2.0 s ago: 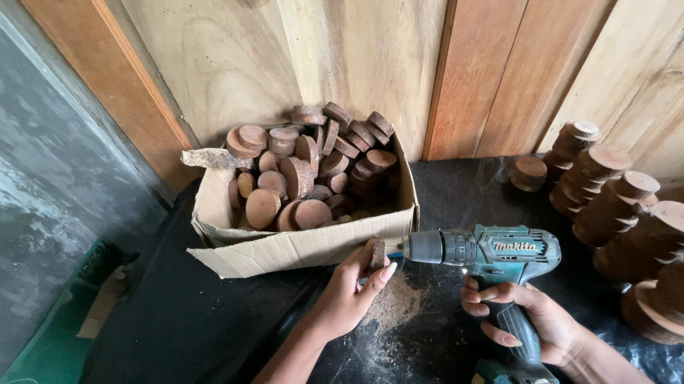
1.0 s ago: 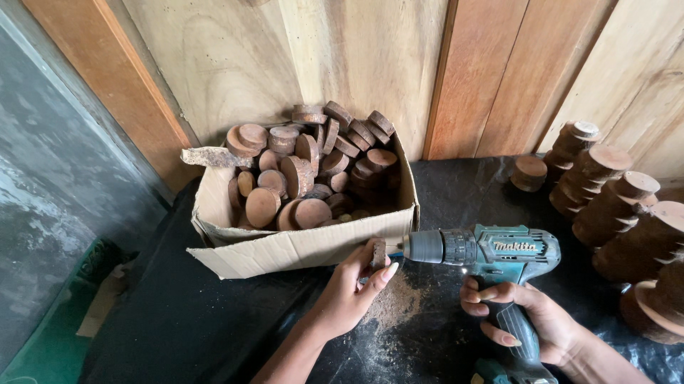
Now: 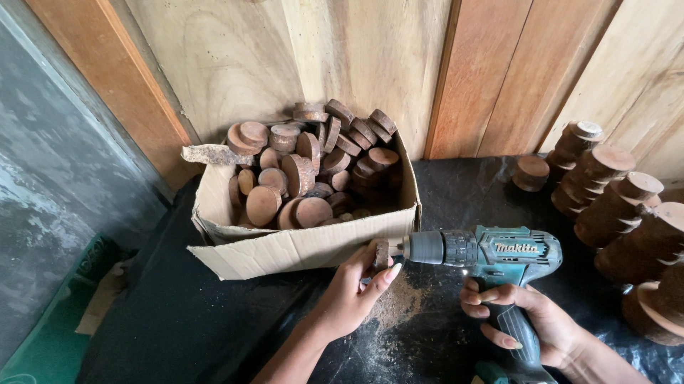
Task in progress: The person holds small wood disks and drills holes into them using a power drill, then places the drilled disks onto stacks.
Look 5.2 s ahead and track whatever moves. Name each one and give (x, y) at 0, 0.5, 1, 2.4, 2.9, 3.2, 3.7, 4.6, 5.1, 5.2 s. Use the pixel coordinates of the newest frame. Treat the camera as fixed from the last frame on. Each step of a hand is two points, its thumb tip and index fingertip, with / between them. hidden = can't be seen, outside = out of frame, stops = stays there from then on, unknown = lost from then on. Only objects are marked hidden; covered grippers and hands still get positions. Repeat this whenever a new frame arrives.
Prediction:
left hand: (395, 268)/(398, 268) (395, 268)/(398, 269) (396, 269)/(401, 266) (396, 270)/(403, 264) (398, 269)/(399, 271) (398, 270)/(399, 271) (398, 270)/(399, 272) (401, 272)/(399, 267) (388, 264)/(393, 251) (388, 263)/(393, 249)

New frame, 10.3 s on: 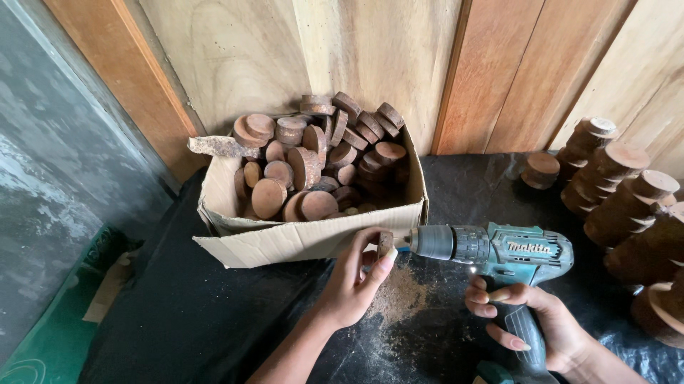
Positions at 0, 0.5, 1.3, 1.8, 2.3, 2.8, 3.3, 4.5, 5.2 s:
teal Makita cordless drill: (513, 271) (527, 265) (496, 268) (491, 268) (484, 271) stops
small round wood disk: (385, 245) (366, 249) (360, 252) (391, 269) (390, 267) (396, 274) (398, 273) hidden hidden
left hand: (392, 257)/(395, 241) (353, 238)/(387, 234) (382, 249)/(376, 235) (418, 282)/(393, 237) (419, 286)/(390, 244) (375, 254)/(419, 263) (371, 250)/(413, 234) (347, 244)/(390, 240) (348, 241)/(390, 239)
right hand: (499, 299)/(481, 290) (516, 289)/(487, 272) (488, 287)/(469, 295) (484, 282)/(464, 288) (486, 286)/(471, 292) (487, 297)/(512, 318) (386, 329)/(394, 228) (535, 161)/(543, 150) (529, 165)/(536, 150)

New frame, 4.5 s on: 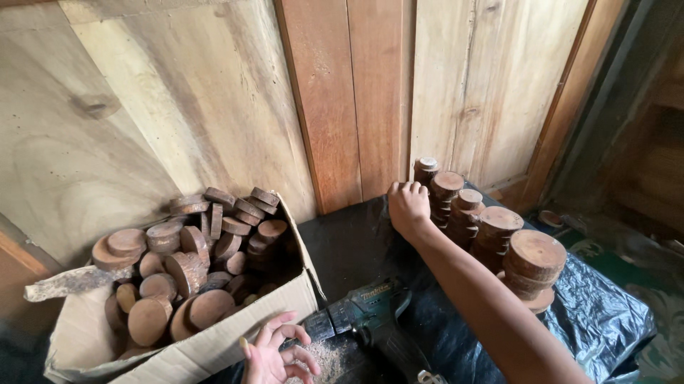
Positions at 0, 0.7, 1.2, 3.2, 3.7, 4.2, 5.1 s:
small round wood disk: hidden hidden hidden hidden (257, 240) (230, 232) (267, 359)
left hand: (245, 340)/(296, 314) (243, 338)/(293, 315) (234, 337)/(286, 310) (276, 269)/(278, 274) (253, 233)/(238, 237) (213, 218)/(217, 223) (206, 327)/(288, 335)
right hand: (398, 200)/(401, 189) (394, 205)/(395, 191) (373, 269)/(416, 287) unknown

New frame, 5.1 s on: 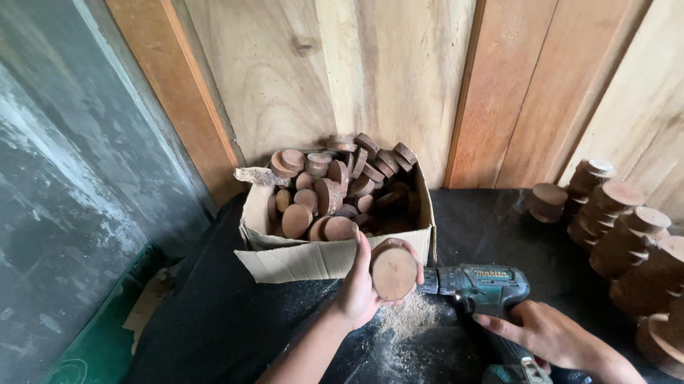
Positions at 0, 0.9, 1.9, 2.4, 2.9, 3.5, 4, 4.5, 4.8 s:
teal Makita cordless drill: (485, 295) (485, 294) (506, 291) (581, 280) (569, 273) (516, 289) (510, 293) stops
small round wood disk: (393, 273) (383, 281) (383, 284) (389, 289) (392, 286) stops
left hand: (357, 230)/(413, 264) (352, 243)/(403, 276) (365, 248)/(405, 278) (377, 254)/(413, 279) (378, 255)/(416, 277) (381, 258)/(419, 272) (379, 259)/(422, 276) (380, 260)/(418, 275) (376, 259)/(422, 271)
right hand: (477, 322)/(519, 338) (470, 327)/(522, 335) (498, 322)/(504, 325) (612, 287)/(542, 275) (597, 291)/(542, 269) (511, 309)/(485, 304) (508, 314)/(483, 310) stops

